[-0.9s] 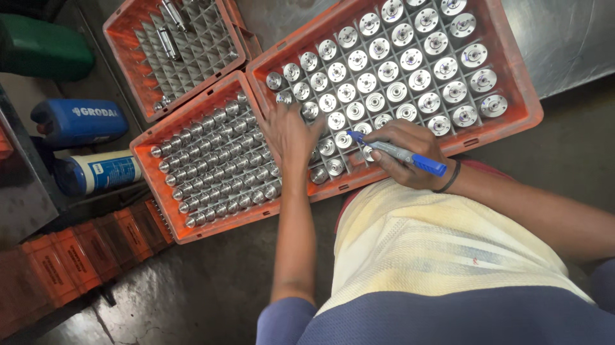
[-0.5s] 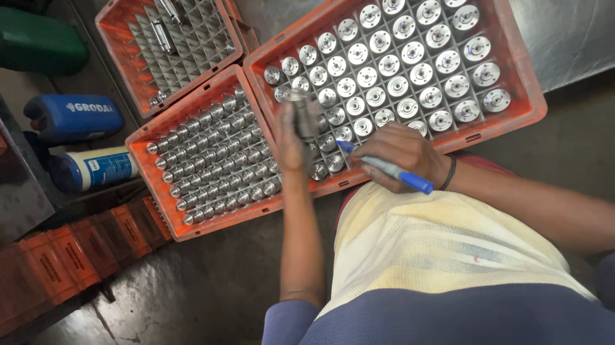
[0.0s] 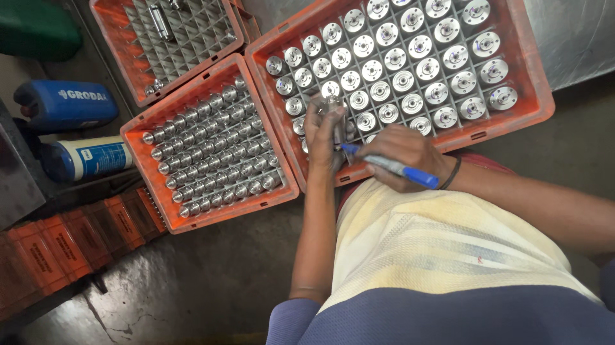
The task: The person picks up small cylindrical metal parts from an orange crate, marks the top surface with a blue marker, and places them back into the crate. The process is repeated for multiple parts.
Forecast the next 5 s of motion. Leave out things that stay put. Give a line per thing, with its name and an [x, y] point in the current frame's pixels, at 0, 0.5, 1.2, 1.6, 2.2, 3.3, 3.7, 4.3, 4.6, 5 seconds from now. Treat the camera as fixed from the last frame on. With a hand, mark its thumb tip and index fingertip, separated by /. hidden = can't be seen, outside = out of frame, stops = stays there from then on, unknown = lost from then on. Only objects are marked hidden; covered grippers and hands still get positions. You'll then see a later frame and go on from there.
blue marker pen: [390, 166] [406, 144] [399, 145] [406, 148] [415, 141] [405, 164] [422, 147] [408, 162] [416, 158] [436, 143]
cylindrical steel part: [335, 123] [303, 97] [311, 98] [311, 98] [311, 98] hidden hidden hidden hidden hidden
cylindrical steel part: hidden hidden hidden hidden hidden [338, 118] [334, 92] hidden hidden hidden
cylindrical steel part: hidden hidden hidden hidden hidden hidden hidden [359, 110] [362, 113] [342, 84]
left hand: [336, 107]/[333, 95] [318, 103]/[297, 85] [326, 94]/[347, 87] [341, 101]/[346, 84] [347, 118]/[324, 107] [342, 106]/[337, 101] [360, 97]/[335, 85] [344, 90]/[361, 78] [360, 97]/[361, 79] [351, 91]/[332, 73]
right hand: [370, 166]/[364, 155] [382, 140]/[379, 127] [376, 141]/[373, 128] [382, 146]/[377, 132] [391, 136]/[389, 122] [383, 161]/[380, 152] [397, 142]/[395, 129] [388, 154]/[386, 142] [395, 154]/[392, 145] [413, 136]/[411, 122]

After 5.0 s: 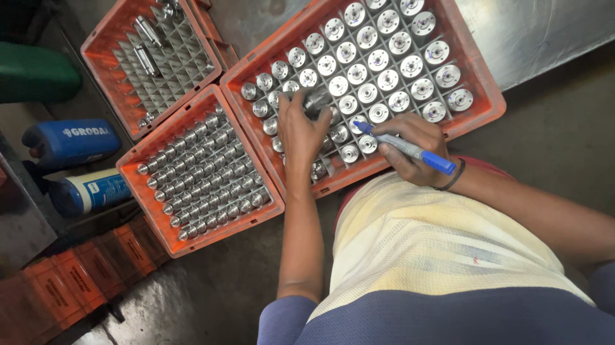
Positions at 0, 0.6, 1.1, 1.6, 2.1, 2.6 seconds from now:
blue marker pen: [405, 148] [414, 142] [418, 149] [404, 155] [422, 140] [435, 132]
cylindrical steel part: hidden [282, 81] [316, 90] [350, 115] [333, 92] hidden
left hand: [325, 105]/[306, 91] [298, 71]/[290, 77] [308, 96]/[308, 75] [338, 97]/[346, 85] [345, 98]/[325, 80] [354, 83]/[334, 73]
right hand: [383, 143]/[379, 130] [392, 137]/[389, 125] [391, 141]/[389, 128] [383, 150]/[381, 143] [397, 136]/[395, 123] [410, 126]/[406, 114]

